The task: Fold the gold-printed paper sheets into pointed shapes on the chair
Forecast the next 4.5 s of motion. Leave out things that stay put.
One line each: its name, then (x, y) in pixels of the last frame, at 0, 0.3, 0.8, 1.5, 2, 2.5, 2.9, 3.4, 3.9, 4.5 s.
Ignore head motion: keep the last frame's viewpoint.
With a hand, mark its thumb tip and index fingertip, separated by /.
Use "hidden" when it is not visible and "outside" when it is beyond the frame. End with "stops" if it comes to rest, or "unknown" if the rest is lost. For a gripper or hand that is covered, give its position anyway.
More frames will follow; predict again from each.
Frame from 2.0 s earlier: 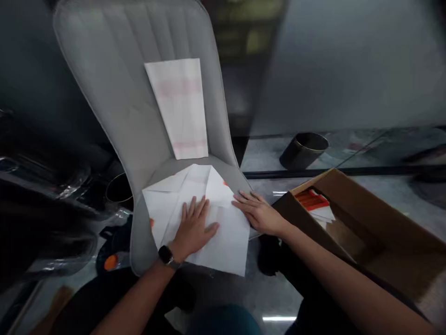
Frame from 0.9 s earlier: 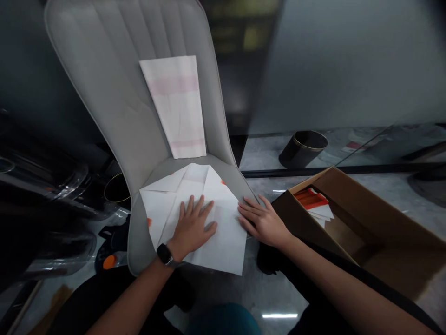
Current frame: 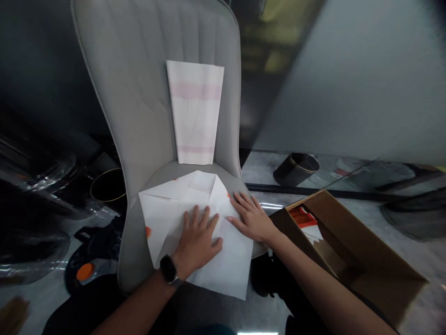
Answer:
white paper sheet with gold and orange print: (197, 227) (198, 228) (197, 229) (199, 229) (200, 226) (197, 224) (194, 219) stops
left hand: (218, 239)/(218, 216) (219, 240)/(217, 217) (221, 240)/(218, 217) (220, 240)/(217, 216) (207, 222)/(215, 216) (207, 216)/(212, 211) (209, 216)/(214, 215) (212, 231)/(215, 211) stops
right hand: (229, 220)/(229, 199) (220, 209)/(223, 193) (209, 191)/(214, 180) (255, 216)/(258, 223) (254, 260)/(237, 268) (226, 251)/(225, 252) (221, 216)/(223, 222) (216, 210)/(217, 208) (223, 264)/(222, 237) (230, 256)/(239, 230)

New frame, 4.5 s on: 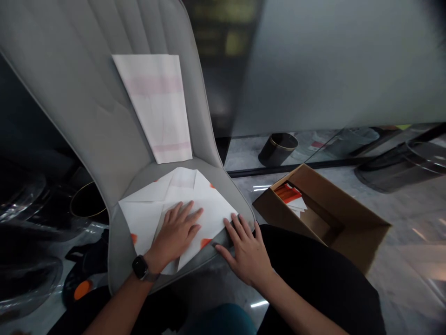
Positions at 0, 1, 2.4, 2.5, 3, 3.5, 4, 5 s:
right hand: (217, 246)/(223, 220) (222, 242)/(226, 220) (205, 253)/(202, 224) (206, 252)/(202, 224) (208, 249)/(208, 221) (225, 242)/(233, 211) (219, 251)/(222, 217) (213, 256)/(219, 221)

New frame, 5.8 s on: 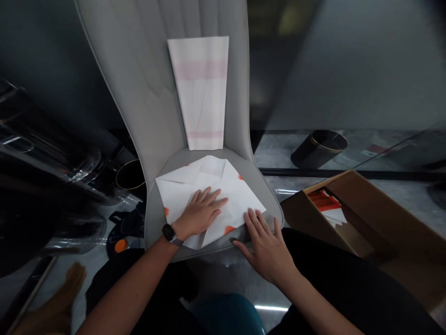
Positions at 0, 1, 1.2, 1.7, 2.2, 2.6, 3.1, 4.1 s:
right hand: (234, 242)/(242, 211) (218, 254)/(222, 222) (232, 242)/(247, 212) (186, 306)/(191, 255) (236, 197)/(230, 183) (231, 201)/(225, 188) (231, 186)/(231, 174) (245, 226)/(250, 202)

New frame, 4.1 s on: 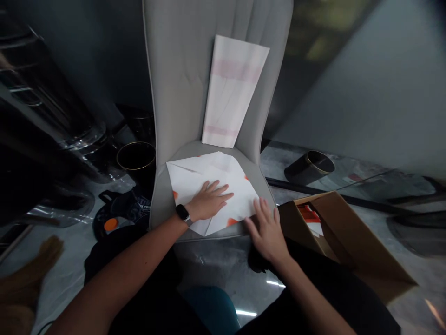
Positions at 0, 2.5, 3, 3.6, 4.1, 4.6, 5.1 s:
white paper sheet with gold and orange print: (212, 192) (216, 192) (215, 191) (213, 195) (211, 199) (207, 202) (215, 197)
left hand: (225, 203)/(233, 195) (225, 204)/(233, 195) (209, 171)/(213, 160) (178, 170)/(179, 167) (177, 175)/(174, 172) (167, 174)/(162, 176) (168, 178)/(164, 178)

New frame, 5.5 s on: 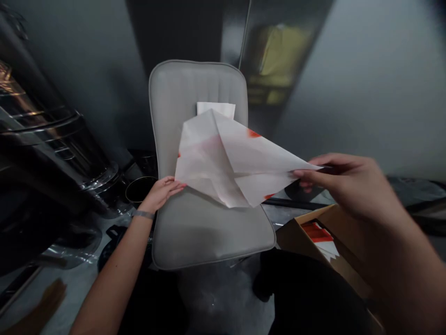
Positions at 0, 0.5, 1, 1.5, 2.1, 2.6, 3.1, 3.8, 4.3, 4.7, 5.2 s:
white paper sheet with gold and orange print: (231, 160) (227, 213) (225, 218) (223, 225) (211, 220) (205, 224) (206, 224) (209, 223) (202, 208) (205, 207) (200, 207)
left hand: (182, 181)/(178, 181) (168, 192)/(170, 188) (192, 217)/(196, 210) (204, 195)/(204, 196) (190, 178)/(191, 181) (211, 189)/(227, 180) (218, 194)/(220, 192) (207, 203)/(204, 189) (188, 199)/(187, 196) (184, 195)/(183, 196) (185, 205)/(188, 195)
right hand: (295, 172)/(302, 173) (224, 270)/(221, 276) (231, 253)/(226, 257) (217, 264)/(209, 268) (210, 283)/(204, 287) (199, 283)/(197, 282) (195, 281)/(200, 282) (210, 273)/(200, 276) (202, 194)/(200, 195) (202, 187)/(202, 188) (207, 196)/(206, 187)

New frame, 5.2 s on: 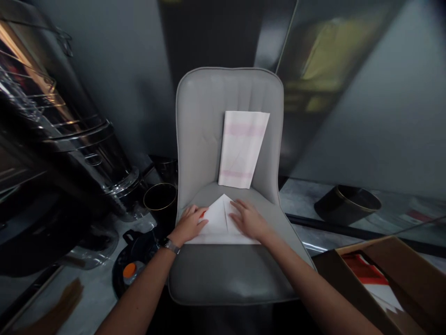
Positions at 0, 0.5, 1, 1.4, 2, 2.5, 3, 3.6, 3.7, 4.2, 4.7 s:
left hand: (205, 220)/(209, 209) (211, 213)/(212, 205) (216, 214)/(220, 208) (214, 215)/(220, 209) (216, 216)/(221, 209) (217, 216)/(221, 208) (219, 217)/(221, 209) (220, 222)/(220, 210) (220, 222)/(221, 209) (224, 226)/(220, 208) (238, 236)/(240, 220)
right hand: (230, 213)/(229, 201) (231, 227)/(231, 212) (224, 209)/(223, 198) (222, 210)/(223, 197) (222, 210)/(223, 196) (224, 215)/(227, 199) (225, 215)/(227, 199) (233, 224)/(235, 207) (238, 235)/(242, 216) (241, 247)/(244, 224) (242, 249)/(245, 226)

